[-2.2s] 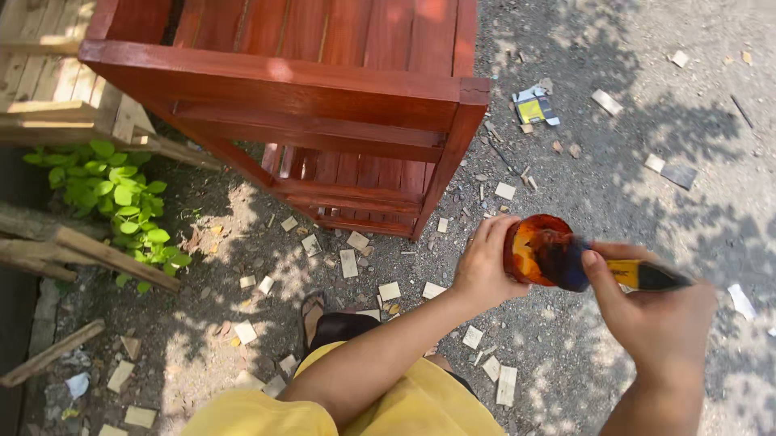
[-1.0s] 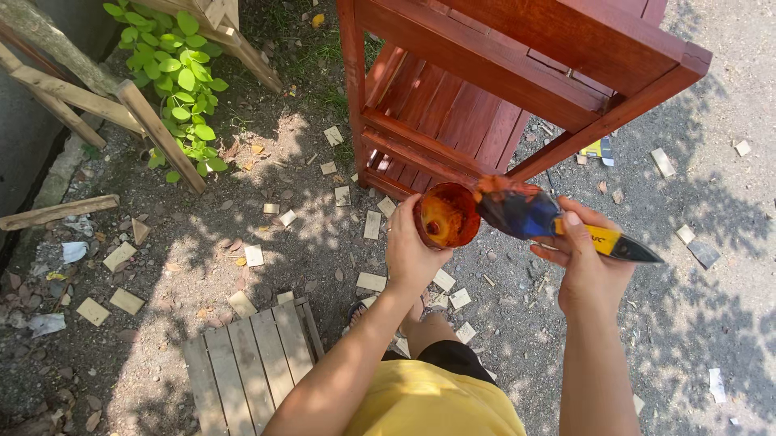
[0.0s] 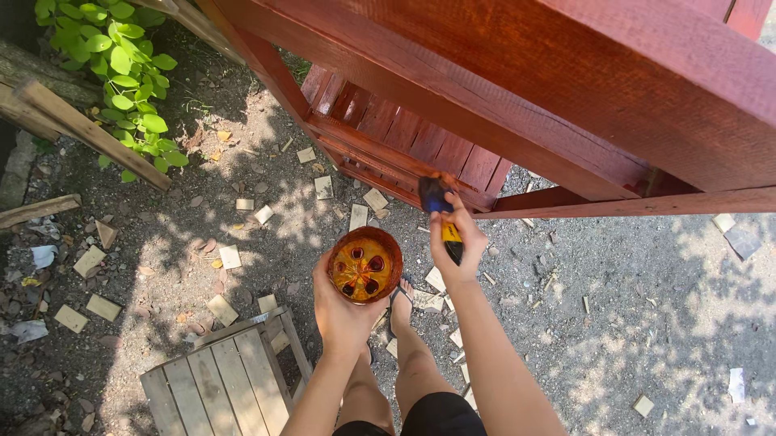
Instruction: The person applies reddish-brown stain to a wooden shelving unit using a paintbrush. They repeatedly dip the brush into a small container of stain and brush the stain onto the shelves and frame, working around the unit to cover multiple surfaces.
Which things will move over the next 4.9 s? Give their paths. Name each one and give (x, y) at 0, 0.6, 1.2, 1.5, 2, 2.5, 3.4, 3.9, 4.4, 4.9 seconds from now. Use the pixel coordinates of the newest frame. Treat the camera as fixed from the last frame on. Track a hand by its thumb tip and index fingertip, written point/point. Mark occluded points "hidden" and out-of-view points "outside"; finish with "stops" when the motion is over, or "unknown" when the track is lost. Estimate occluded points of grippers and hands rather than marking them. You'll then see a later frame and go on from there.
cut plastic bottle stain cup: (365, 265) (368, 254) (356, 240) (346, 230) (288, 206) (244, 183) (242, 181) (253, 185) (224, 174) (230, 174)
paintbrush with yellow and black handle: (443, 218) (459, 225) (457, 224) (476, 233) (427, 205) (392, 203) (375, 176) (335, 156) (363, 150) (368, 142)
left hand: (391, 286)/(332, 251) (395, 275)/(335, 239) (385, 262)/(322, 228) (374, 255)/(315, 214) (316, 232)/(259, 189) (281, 211)/(213, 170) (277, 206)/(208, 161) (284, 210)/(221, 168) (260, 199)/(191, 159) (267, 199)/(196, 158)
right hand: (435, 212)/(444, 218) (455, 211)/(461, 222) (457, 212)/(463, 218) (467, 223)/(481, 218) (417, 193)/(426, 183) (383, 195)/(389, 185) (365, 169)/(371, 160) (341, 160)/(345, 146) (356, 140)/(355, 129) (357, 132)/(357, 123)

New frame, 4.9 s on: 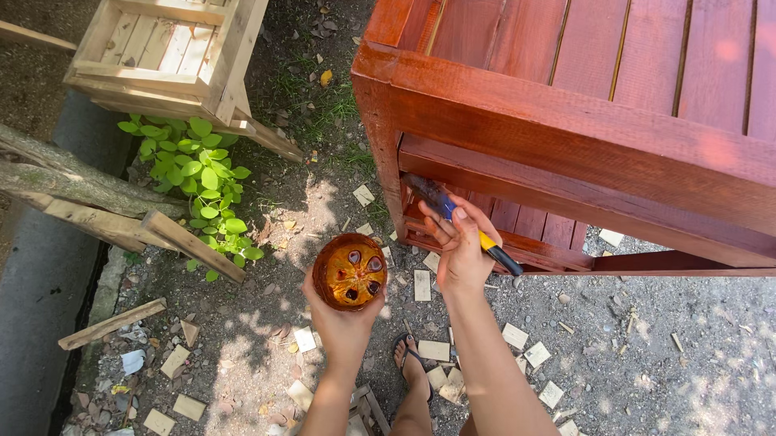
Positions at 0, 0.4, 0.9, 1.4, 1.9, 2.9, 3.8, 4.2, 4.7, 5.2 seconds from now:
cut plastic bottle stain cup: (350, 272) (360, 273) (369, 279) (366, 288) (384, 284) (400, 300) (450, 303) (462, 304) (465, 302) (468, 293)
paintbrush with yellow and black handle: (464, 224) (454, 219) (440, 242) (412, 246) (419, 244) (432, 247) (538, 288) (548, 297) (580, 281) (613, 280)
left hand: (383, 290)/(322, 263) (392, 292)/(330, 262) (399, 300)/(338, 271) (394, 303)/(337, 277) (410, 300)/(354, 273) (431, 313)/(372, 297) (481, 318)/(421, 294) (492, 322)/(432, 294) (494, 324)/(437, 287) (497, 316)/(440, 279)
right hand: (455, 218)/(448, 208) (446, 212)/(443, 205) (437, 244)/(440, 234) (408, 240)/(409, 230) (415, 234)/(420, 224) (429, 245)/(432, 234) (536, 286)/(543, 278) (542, 294)/(546, 288) (561, 273)/(589, 265) (608, 267)/(619, 272)

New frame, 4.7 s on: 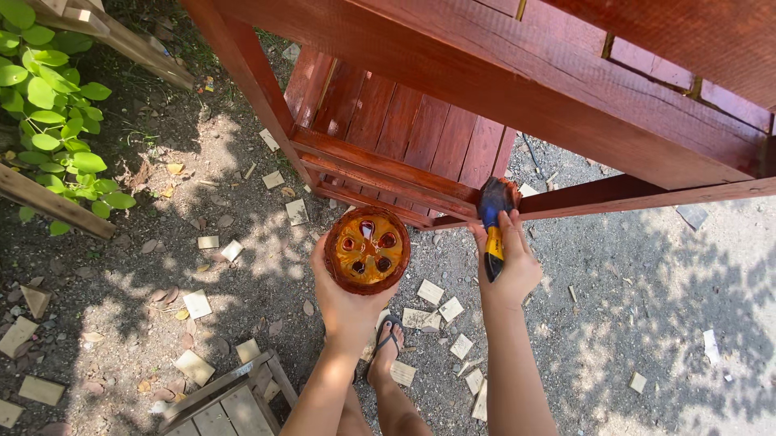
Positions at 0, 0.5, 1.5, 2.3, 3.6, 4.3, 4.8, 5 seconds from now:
cut plastic bottle stain cup: (367, 251) (372, 240) (368, 241) (266, 254) (244, 255) (252, 267) (324, 250) (348, 251)
paintbrush with yellow and black handle: (493, 229) (525, 228) (487, 227) (341, 180) (446, 212) (402, 182) (402, 234) (409, 225)
left hand: (399, 275)/(334, 232) (403, 266)/(339, 223) (399, 269)/(329, 221) (311, 269)/(229, 244) (282, 265)/(190, 255) (292, 276)/(201, 264) (345, 253)/(294, 255) (366, 260)/(318, 256)
right hand: (475, 221)/(503, 212) (521, 214)/(532, 220) (477, 221)/(493, 215) (339, 179)/(348, 163) (436, 209)/(442, 195) (394, 186)/(404, 175) (403, 232)/(395, 216) (404, 229)/(403, 217)

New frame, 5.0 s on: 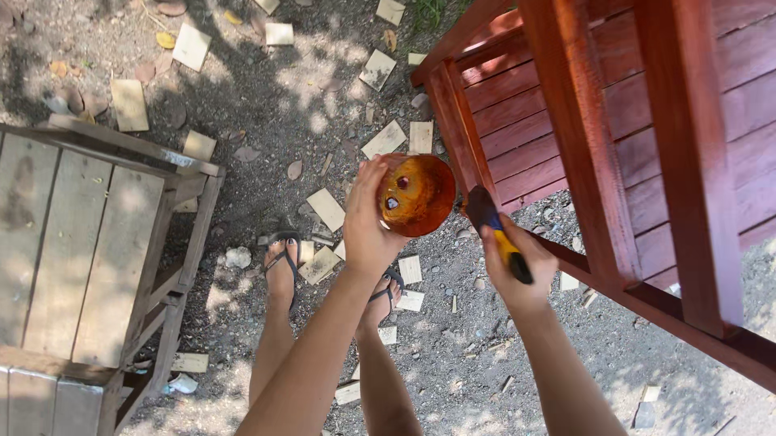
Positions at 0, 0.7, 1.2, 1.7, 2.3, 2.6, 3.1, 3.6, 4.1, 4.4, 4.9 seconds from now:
cut plastic bottle stain cup: (416, 195) (395, 192) (374, 168) (396, 189) (393, 178) (411, 175) (390, 131) (391, 113) (390, 117) (395, 131) (412, 123)
paintbrush with yellow and black handle: (498, 235) (432, 211) (421, 207) (483, 231) (486, 235) (479, 197) (456, 120) (434, 66) (513, 106) (518, 181) (517, 147)
left hand: (420, 221)/(384, 166) (401, 217)/(402, 178) (375, 189)/(387, 157) (400, 217)/(372, 167) (402, 209)/(365, 154) (418, 204)/(384, 149) (397, 164)/(355, 107) (399, 148)/(357, 88) (398, 150)/(358, 91) (402, 161)/(367, 101) (419, 155)/(381, 95)
right hand: (489, 234)/(499, 220) (416, 210)/(427, 192) (409, 208)/(417, 193) (480, 234)/(476, 220) (490, 240)/(481, 225) (480, 224)/(479, 204) (462, 148)/(454, 127) (440, 103)/(437, 79) (504, 102)/(519, 95) (514, 169)/(524, 165) (512, 141)/(520, 137)

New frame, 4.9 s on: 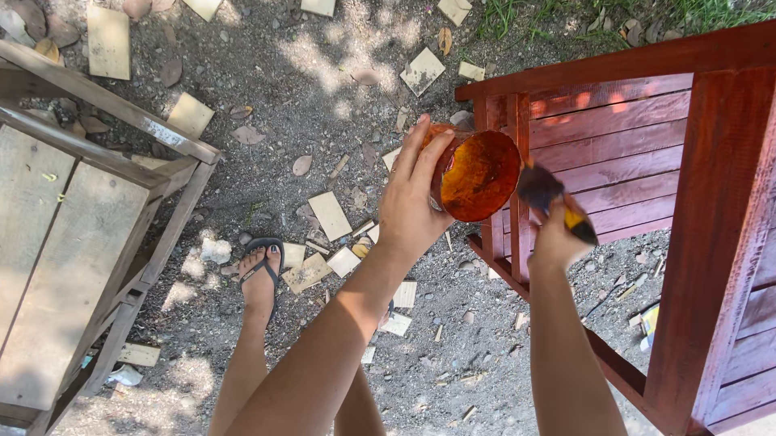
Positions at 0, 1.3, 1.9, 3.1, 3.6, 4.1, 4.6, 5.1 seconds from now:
cut plastic bottle stain cup: (474, 174) (425, 204) (422, 202) (447, 188) (448, 205) (470, 284) outside outside
paintbrush with yellow and black handle: (559, 206) (482, 277) (480, 166) (496, 268) (488, 234) (507, 299) (577, 424) outside
left hand: (469, 208)/(449, 135) (431, 235)/(381, 178) (428, 226)/(390, 173) (444, 213)/(427, 151) (448, 232)/(429, 169) (470, 301)/(447, 255) outside outside
right hand: (556, 199)/(564, 196) (468, 293)/(468, 284) (465, 185)/(487, 137) (490, 258)/(510, 249) (484, 224)/(508, 211) (512, 290)/(518, 278) outside/(583, 396) outside

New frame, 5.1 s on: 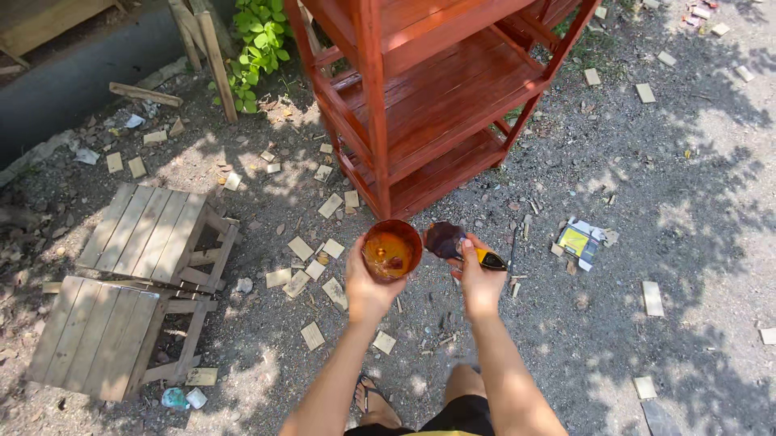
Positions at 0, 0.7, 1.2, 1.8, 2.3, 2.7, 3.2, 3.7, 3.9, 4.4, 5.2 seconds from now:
cut plastic bottle stain cup: (392, 251) (576, 222) (581, 164) (558, 112) (561, 65) (552, 43) (578, 7) (631, 13) (643, 2) (572, 48) (452, 164)
paintbrush with yellow and black handle: (468, 248) (669, 178) (650, 131) (632, 60) outside outside outside (642, 8) (665, 7) (634, 15) (487, 102)
left hand: (406, 273)/(362, 234) (590, 249)/(551, 206) (587, 192)/(556, 149) (563, 140)/(533, 97) (572, 88)/(535, 57) (568, 68)/(527, 34) (587, 38)/outside (624, 38)/outside (629, 38)/outside (585, 72)/(543, 45) (471, 168)/(430, 168)
right hand: (468, 241)/(468, 235) (679, 169)/(665, 168) (667, 123)/(645, 121) (647, 51)/(630, 52) outside outside outside (635, 14)/(631, 5) (652, 11)/(651, 4) (640, 8)/(633, 8) (493, 96)/(492, 96)

